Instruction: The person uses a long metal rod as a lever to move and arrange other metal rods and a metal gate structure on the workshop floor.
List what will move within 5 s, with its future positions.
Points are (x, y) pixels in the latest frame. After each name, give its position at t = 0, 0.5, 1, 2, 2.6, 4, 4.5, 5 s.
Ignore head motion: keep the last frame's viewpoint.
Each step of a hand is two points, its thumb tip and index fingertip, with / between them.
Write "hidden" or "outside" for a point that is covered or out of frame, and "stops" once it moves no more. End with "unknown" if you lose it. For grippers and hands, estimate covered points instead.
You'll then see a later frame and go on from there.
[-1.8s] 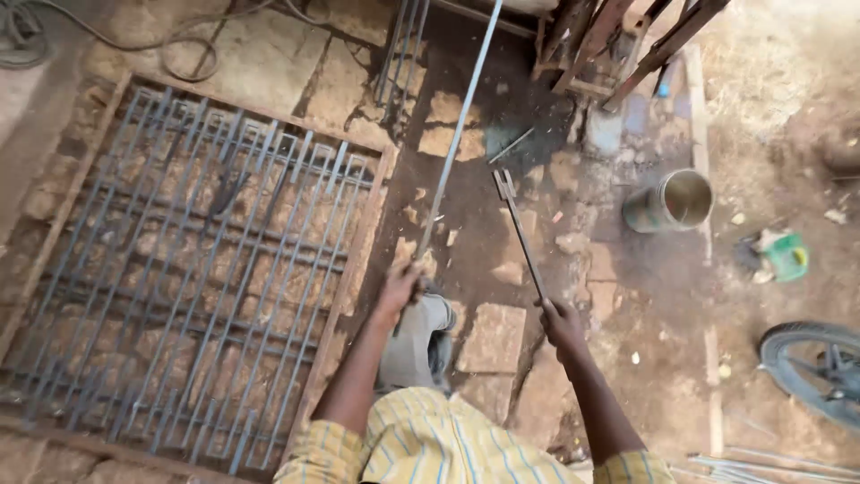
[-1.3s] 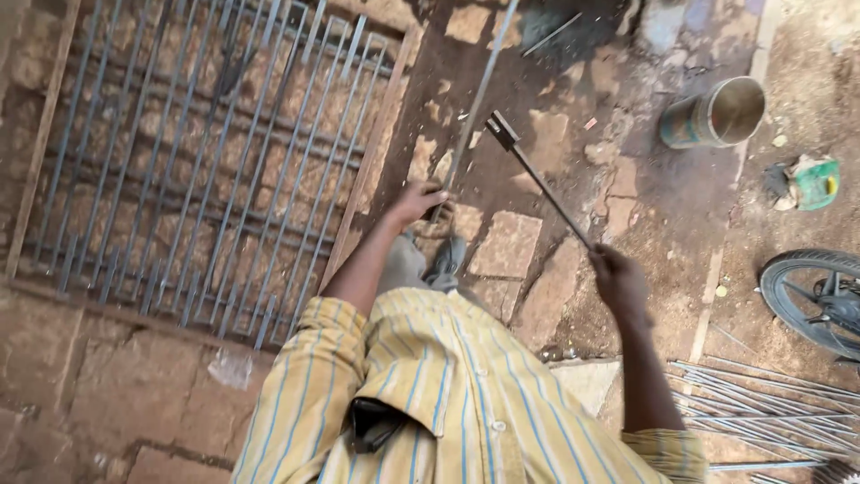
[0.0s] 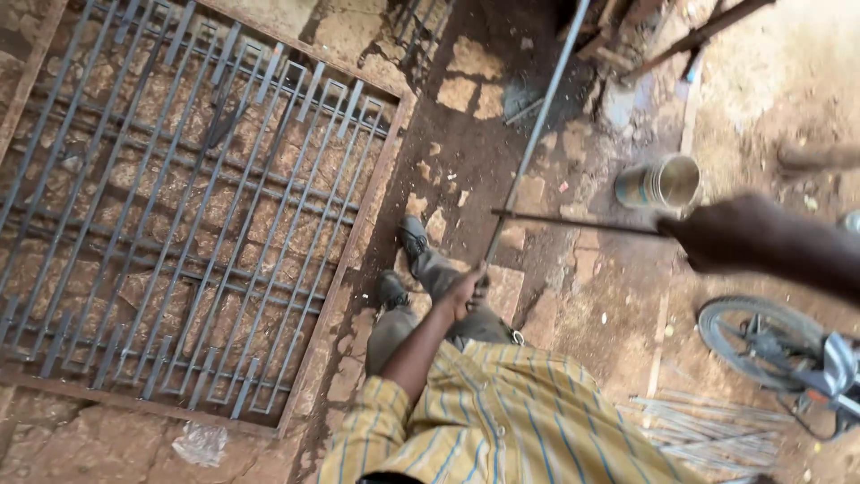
dark forked bending lever: (598, 226) (584, 239) (575, 240) (654, 135) (536, 214) (505, 313) (522, 395) (481, 479)
long grey metal rod: (535, 137) (539, 92) (532, 75) (510, 108) (514, 111) (483, 155) (472, 324) (611, 397)
left hand: (482, 261)/(484, 283) (470, 255)/(469, 279) (463, 249)/(460, 277) (451, 238)/(450, 251) (453, 227)/(453, 245) (368, 306)/(356, 310) (360, 389)/(340, 396) (495, 377)/(476, 370)
right hand: (732, 258)/(720, 240) (679, 284)/(683, 278) (668, 285)/(663, 274) (736, 153)/(745, 138) (533, 284)/(522, 294) (508, 367)/(499, 379) (521, 423)/(510, 439) outside

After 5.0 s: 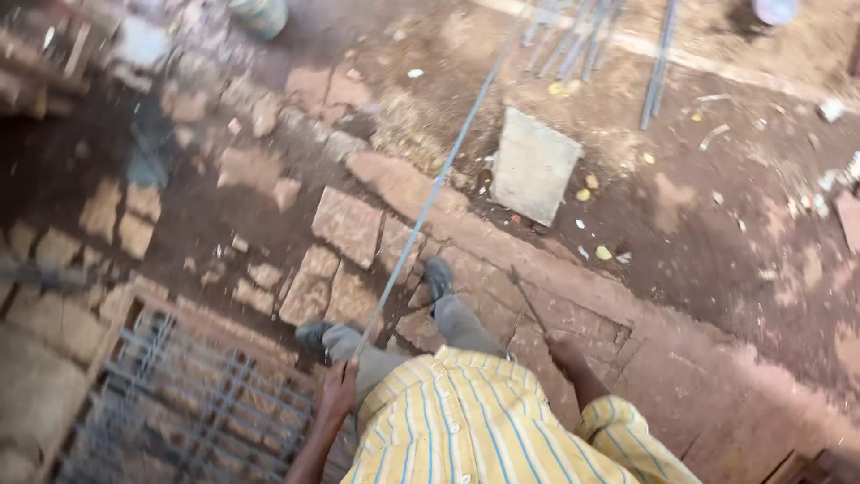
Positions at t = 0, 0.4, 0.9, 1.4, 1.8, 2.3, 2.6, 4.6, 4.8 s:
dark forked bending lever: (532, 307) (548, 347) (528, 316) (458, 257) (340, 278) (329, 260) (282, 239) (176, 212) (182, 193)
long grey metal rod: (441, 181) (550, 70) hidden hidden hidden hidden hidden hidden hidden
left hand: (355, 358)/(353, 367) (540, 130)/(513, 85) (330, 359)/(323, 351) outside (251, 457)/(256, 455) (58, 442)/(66, 440) outside outside outside
right hand: (545, 333)/(549, 355) (556, 367)/(559, 389) (530, 315)/(552, 333) (477, 264)/(497, 272) (373, 280)/(392, 292) (339, 258)/(357, 263) (300, 238)/(316, 238) (195, 223)/(214, 229) (205, 198)/(219, 204)

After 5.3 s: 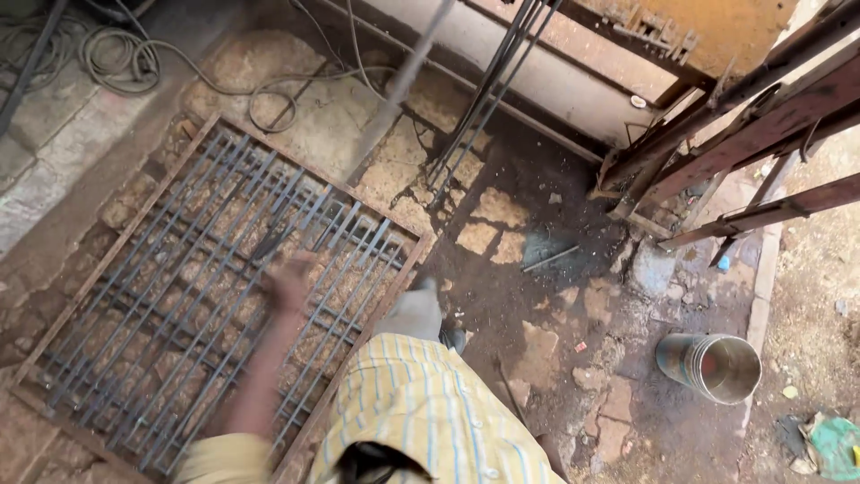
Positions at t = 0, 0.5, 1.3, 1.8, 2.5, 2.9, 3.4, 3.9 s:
dark forked bending lever: (512, 398) (488, 184) (448, 165) (464, 157) (471, 172) (479, 160) (538, 326) (499, 369)
long grey metal rod: (400, 87) (405, 103) (407, 150) (405, 193) (406, 208) (403, 181) (410, 146) (397, 125)
left hand: (303, 255)/(310, 268) (381, 199)/(384, 219) (396, 234)/(400, 226) (390, 254)/(401, 240) (396, 262)/(404, 241) (390, 261)/(400, 238) (392, 245)/(399, 223) (382, 205)/(382, 215)
right hand: (521, 442)/(518, 440) (506, 259)/(503, 264) (482, 225)/(485, 229) (489, 203)/(488, 217) (490, 205)/(486, 220) (503, 227)/(497, 241) (548, 351)/(553, 356) (520, 392)/(531, 399)

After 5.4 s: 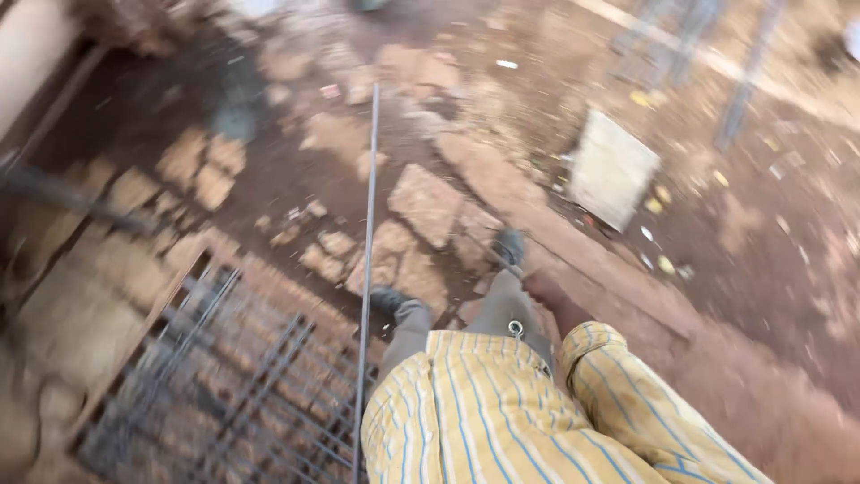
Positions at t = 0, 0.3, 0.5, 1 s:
dark forked bending lever: (494, 255) (560, 273) (616, 276) (616, 314)
right hand: (523, 288)/(525, 294) (576, 310)/(576, 315) (620, 317)/(622, 325) (617, 337)/(611, 341)

